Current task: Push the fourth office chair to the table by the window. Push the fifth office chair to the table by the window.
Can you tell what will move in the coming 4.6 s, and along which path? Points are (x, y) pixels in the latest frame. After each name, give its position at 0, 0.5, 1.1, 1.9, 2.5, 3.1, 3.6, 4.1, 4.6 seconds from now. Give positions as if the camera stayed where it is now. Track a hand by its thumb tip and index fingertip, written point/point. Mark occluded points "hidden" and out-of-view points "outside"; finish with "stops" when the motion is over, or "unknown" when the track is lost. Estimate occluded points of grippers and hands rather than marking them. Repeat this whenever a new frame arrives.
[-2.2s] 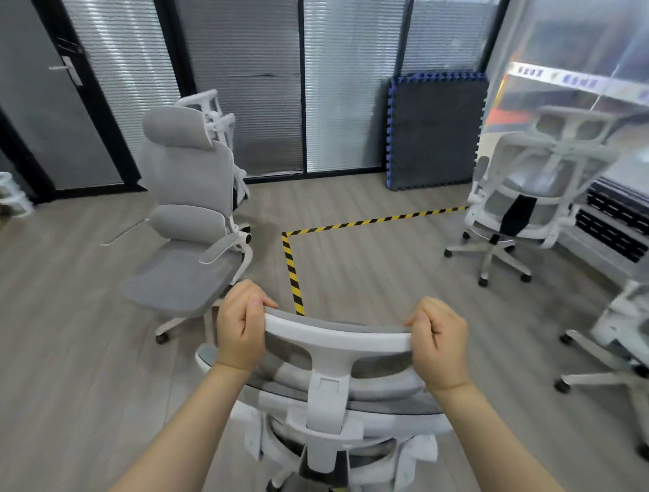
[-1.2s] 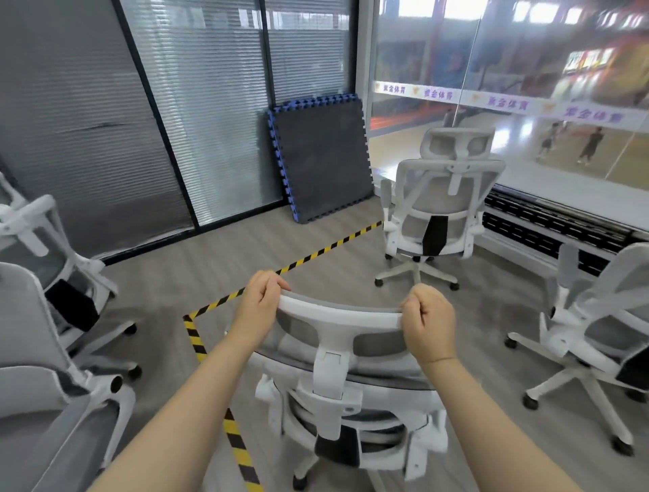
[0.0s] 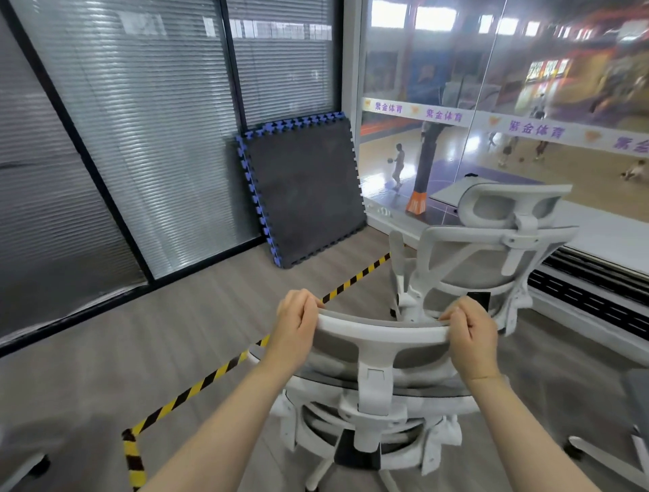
white and grey office chair: (367, 401) (362, 380) (439, 388) stops
left hand: (308, 298)/(319, 315) (306, 281)/(318, 294) (274, 335)/(263, 310) unknown
right hand: (456, 312)/(451, 327) (442, 289)/(434, 305) (352, 296)/(349, 280) outside outside outside unknown

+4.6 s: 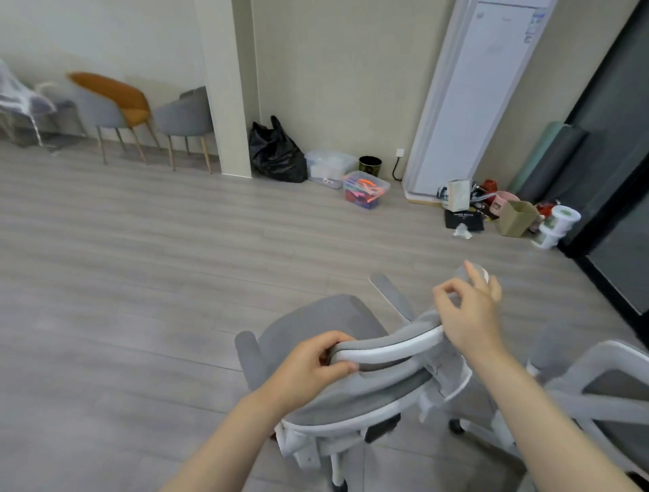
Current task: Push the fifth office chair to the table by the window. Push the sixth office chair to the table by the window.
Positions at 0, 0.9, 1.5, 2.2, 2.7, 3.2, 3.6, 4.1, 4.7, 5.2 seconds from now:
white and grey office chair: (360, 380) (184, 400) outside hidden hidden hidden hidden hidden hidden hidden
left hand: (356, 364)/(359, 352) outside/(55, 412) outside unknown
right hand: (436, 293)/(433, 305) (160, 315)/(182, 334) outside unknown

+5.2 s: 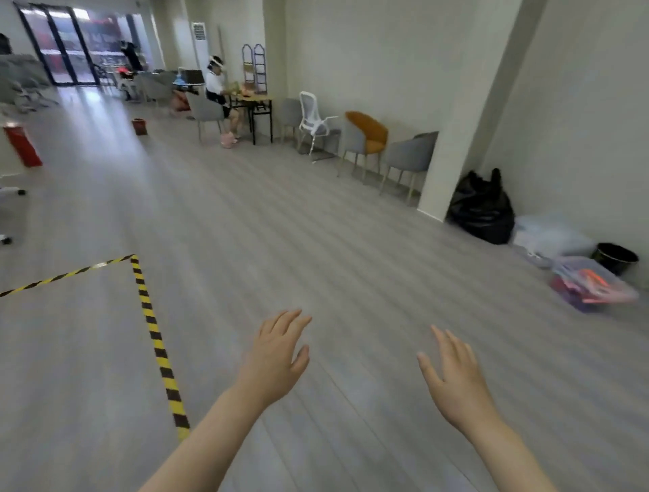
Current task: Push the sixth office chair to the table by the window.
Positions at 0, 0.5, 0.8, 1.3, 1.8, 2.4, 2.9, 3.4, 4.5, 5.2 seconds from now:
white and grey office chair: hidden hidden hidden hidden hidden outside outside (450, 346) (247, 245) (147, 237)
left hand: (306, 346)/(307, 323) (590, 397)/(599, 376) outside unknown
right hand: (420, 350)/(437, 327) outside unknown

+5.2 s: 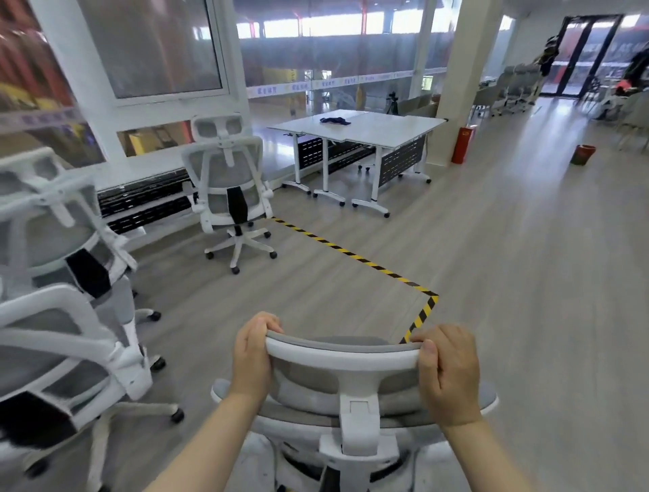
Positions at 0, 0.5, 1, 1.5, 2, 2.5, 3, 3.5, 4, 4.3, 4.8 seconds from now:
white and grey office chair: (350, 421) (336, 298) (320, 236) (315, 198) (313, 172) (308, 164) (312, 160) (312, 164) (312, 164) (312, 164) (292, 248)
left hand: (266, 323)/(277, 339) (270, 243)/(278, 250) (269, 194)/(278, 201) (276, 159)/(283, 167) (280, 145)/(286, 150) (283, 134)/(288, 140) (282, 138)/(286, 144) (279, 144)/(284, 148) (279, 144)/(285, 147) (280, 141)/(284, 144) (258, 146)/(249, 146)
right hand: (432, 336)/(415, 347) (373, 219)/(364, 231) (348, 173)/(344, 183) (334, 145)/(330, 147) (330, 130)/(324, 133) (326, 127)/(320, 131) (325, 124)/(317, 130) (324, 125)/(318, 133) (324, 125)/(318, 132) (324, 124)/(317, 129) (284, 116)/(280, 114)

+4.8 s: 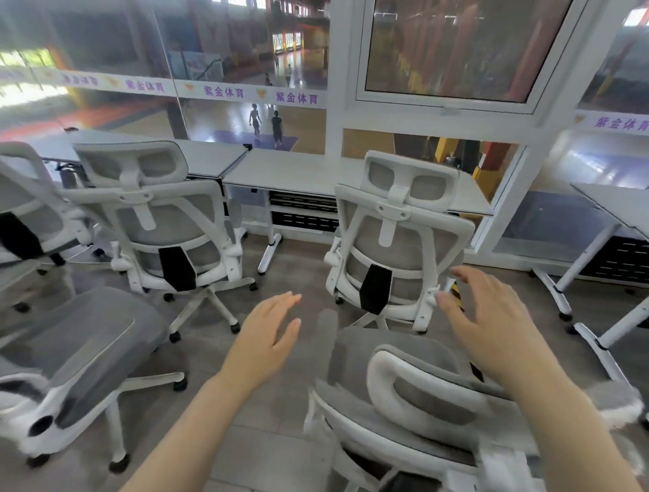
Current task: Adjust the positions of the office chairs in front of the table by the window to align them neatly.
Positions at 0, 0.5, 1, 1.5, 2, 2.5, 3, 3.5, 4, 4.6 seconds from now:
white and grey office chair: (446, 421) (446, 421) (446, 421) (446, 421) (446, 421) (446, 421) (446, 421) (446, 421) (446, 421) (376, 336)
left hand: (298, 320)/(300, 295) (159, 273)/(164, 253) (244, 219)/(248, 204) (320, 189)/(327, 176) (346, 193)/(355, 190) (359, 200)/(370, 197) (363, 203)/(373, 200) (357, 201)/(374, 189) (372, 279)/(399, 275) (302, 395)/(371, 399)
right hand: (438, 293)/(448, 269) (269, 259)/(285, 239) (319, 222)/(334, 212) (372, 190)/(397, 183) (388, 179)/(409, 192) (413, 186)/(420, 189) (416, 181)/(426, 185) (413, 204)/(440, 201) (417, 275)/(451, 269) (439, 354)/(516, 379)

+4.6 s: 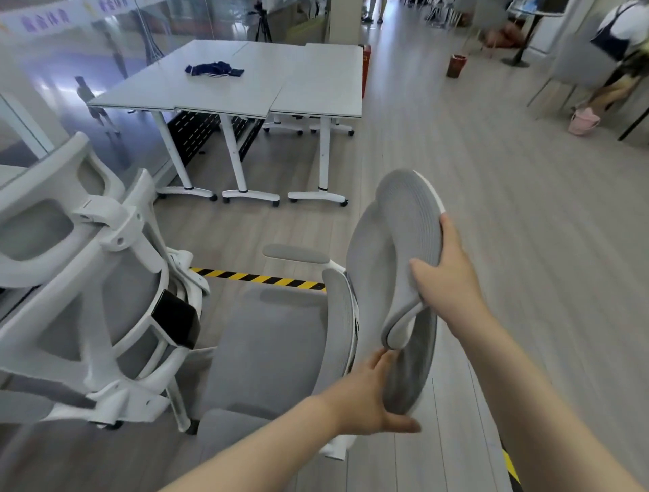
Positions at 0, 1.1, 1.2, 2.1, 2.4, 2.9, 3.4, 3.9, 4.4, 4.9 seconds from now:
white and grey office chair: (355, 325) (317, 307) (317, 308) (140, 463) (140, 463) hidden hidden hidden hidden hidden
left hand: (420, 425)/(397, 345) (361, 381)/(351, 317) (363, 380)/(350, 319) outside unknown
right hand: (417, 258)/(445, 211) (367, 233)/(389, 192) (364, 233)/(389, 193) outside outside unknown

